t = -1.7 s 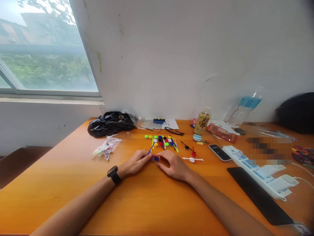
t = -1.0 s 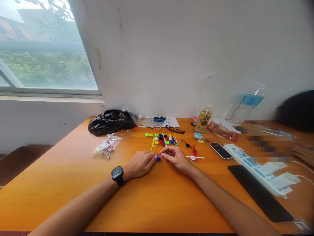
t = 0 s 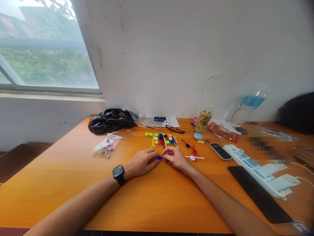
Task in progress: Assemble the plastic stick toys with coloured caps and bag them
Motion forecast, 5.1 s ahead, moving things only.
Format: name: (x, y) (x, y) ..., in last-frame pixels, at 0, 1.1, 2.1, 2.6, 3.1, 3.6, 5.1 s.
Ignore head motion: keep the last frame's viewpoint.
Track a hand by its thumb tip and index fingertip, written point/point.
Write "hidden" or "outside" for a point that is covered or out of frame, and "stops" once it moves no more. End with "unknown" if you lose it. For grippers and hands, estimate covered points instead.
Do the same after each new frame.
blue plastic stick: (159, 157) (189, 159) stops
blue round cap: (159, 158) (189, 159) stops
yellow plastic stick: (152, 142) (152, 142) (152, 142) (152, 142) (152, 142) (152, 142) (146, 150)
left hand: (159, 160)/(161, 159) (152, 151)/(156, 144) (145, 143)/(147, 134) (147, 141)/(151, 140) (148, 148)/(148, 148) (149, 146)/(154, 143) (146, 144)/(149, 142)
right hand: (163, 156)/(163, 155) (166, 145)/(166, 153) (167, 146)/(173, 156) (168, 147)/(174, 156) (168, 147)/(173, 156) (164, 151)/(165, 157) (158, 162)/(158, 160)

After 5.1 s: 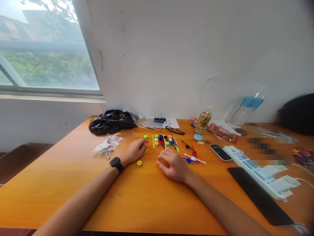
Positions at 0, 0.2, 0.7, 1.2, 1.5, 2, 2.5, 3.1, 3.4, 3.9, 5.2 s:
yellow round cap: (139, 163) (139, 163) (140, 163) (148, 161) (153, 160) (157, 156) stops
yellow plastic stick: (146, 151) (146, 151) (146, 151) (146, 151) (146, 150) (141, 158) (146, 154) (148, 149) (149, 147) (155, 152) (159, 155)
left hand: (146, 145)/(149, 143) (149, 148)/(148, 149) (150, 147)/(147, 152) (148, 150)/(146, 150) (145, 152)/(147, 152) (144, 153)/(137, 155) (141, 156)/(137, 159) (144, 154)/(141, 157) (146, 153)/(144, 155) (156, 155)/(157, 155) (158, 159)/(158, 161)
right hand: (158, 163)/(158, 162) (149, 184)/(141, 169) (147, 197)/(138, 171) (153, 173)/(149, 165) (156, 164)/(152, 160) (159, 160)/(156, 158) (160, 159)/(158, 156) (159, 160)/(158, 158) (159, 157)/(157, 154) (161, 152)/(158, 150) (162, 154)/(159, 154)

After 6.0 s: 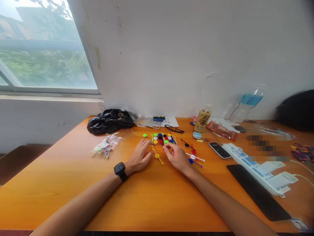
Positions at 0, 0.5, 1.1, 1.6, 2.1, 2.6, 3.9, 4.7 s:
blue plastic stick: (193, 161) (193, 161) (193, 161) (192, 162) (192, 162) (180, 173) (187, 162) (198, 152)
blue round cap: (191, 161) (191, 161) (191, 161) (191, 161) (192, 161) (181, 173) hidden (198, 152)
yellow plastic stick: (158, 156) (159, 154) (209, 153) stops
bunch of white, red and black stick toys: (193, 153) (193, 153) (193, 153) (193, 153) (189, 153) (179, 171) (185, 160) (203, 155)
left hand: (153, 151)/(156, 147) (157, 154)/(159, 150) (148, 142)/(151, 141) (144, 144)/(150, 143) (148, 143)/(150, 144) (151, 145)/(151, 150) (145, 147)/(149, 138) (146, 146)/(149, 137)
right hand: (164, 147)/(163, 150) (166, 145)/(166, 149) (167, 143)/(168, 152) (174, 142)/(173, 139) (189, 147)/(189, 150) (180, 175)/(179, 176) (185, 162)/(183, 159) (153, 169)/(150, 157)

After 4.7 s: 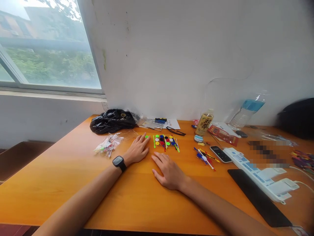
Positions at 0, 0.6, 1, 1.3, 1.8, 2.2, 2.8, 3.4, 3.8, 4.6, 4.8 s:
green round cap: (147, 137) (149, 143) (151, 148) (152, 151) (156, 160) (157, 158) (159, 157) stops
green plastic stick: (154, 142) (151, 148) (152, 157) (150, 163) (155, 152) (156, 151) (160, 146) (161, 150) (159, 149) (159, 155) (158, 155)
left hand: (147, 147)/(151, 138) (147, 145)/(144, 150) (147, 144)/(146, 148) (153, 144)/(152, 150) (158, 154)/(159, 157) (159, 161)/(156, 158) (154, 147)/(155, 152) (157, 158)/(160, 155) (159, 160)/(159, 153) (158, 158)/(157, 158) (159, 159)/(158, 159)
right hand: (154, 170)/(151, 158) (151, 164)/(150, 159) (157, 159)/(155, 162) (156, 163)/(155, 166) (160, 154)/(157, 155) (159, 154)/(157, 152) (164, 150)/(162, 146) (160, 157)/(159, 152) (164, 149)/(160, 150) (160, 154)/(159, 153) (161, 155)/(158, 155)

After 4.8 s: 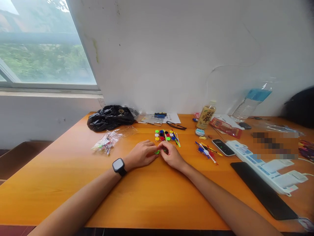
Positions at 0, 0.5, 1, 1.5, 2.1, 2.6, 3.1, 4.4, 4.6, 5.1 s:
clear plastic bag: (127, 130) (127, 130) (127, 130) (127, 131) (147, 127) (154, 111) (151, 109) (146, 117) (145, 115) (142, 114)
left hand: (158, 155)/(158, 155) (157, 152)/(157, 146) (146, 140)/(147, 136) (126, 135)/(126, 131) (156, 126)/(150, 125) (151, 103)/(150, 111) (139, 98)/(140, 102) (136, 99)/(143, 103) (136, 100)/(142, 104) (137, 102)/(137, 105)
right hand: (161, 151)/(158, 150) (161, 145)/(160, 142) (169, 136)/(168, 142) (167, 139)/(165, 144) (157, 121)/(158, 115) (164, 111)/(172, 112) (167, 112)/(169, 111) (145, 136)/(138, 114) (144, 135)/(138, 111) (148, 127)/(139, 121)

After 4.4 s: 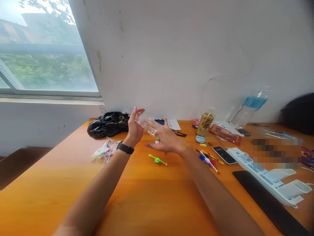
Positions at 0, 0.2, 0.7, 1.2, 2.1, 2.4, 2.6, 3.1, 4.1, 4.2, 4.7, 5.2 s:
green round cap: (157, 160) (157, 160) (157, 160) (157, 160) (157, 160) (156, 161) (156, 161) (151, 165) (176, 128) (173, 130) (161, 130) (157, 132)
green plastic stick: (158, 159) (158, 159) (158, 159) (158, 159) (158, 159) (156, 160) (156, 160) (151, 164) (176, 127) (173, 128) (161, 129) (158, 132)
clear plastic bag: (147, 125) (146, 124) (144, 123) (142, 124) (151, 123) (159, 125) (160, 125) (160, 125) (162, 127) stops
left hand: (137, 107)/(143, 111) (137, 108)/(143, 112) (138, 110)/(138, 112) (129, 115)/(139, 114) (148, 129)/(149, 115) (155, 130)/(159, 115) (155, 131)/(163, 118) (153, 132)/(161, 119) (156, 134)/(163, 121) (156, 133)/(163, 120) (156, 131)/(162, 118) (160, 131)/(161, 118)
right hand: (146, 144)/(139, 122) (145, 142)/(139, 119) (149, 135)/(140, 129) (158, 126)/(154, 131) (168, 150)/(161, 149) unknown

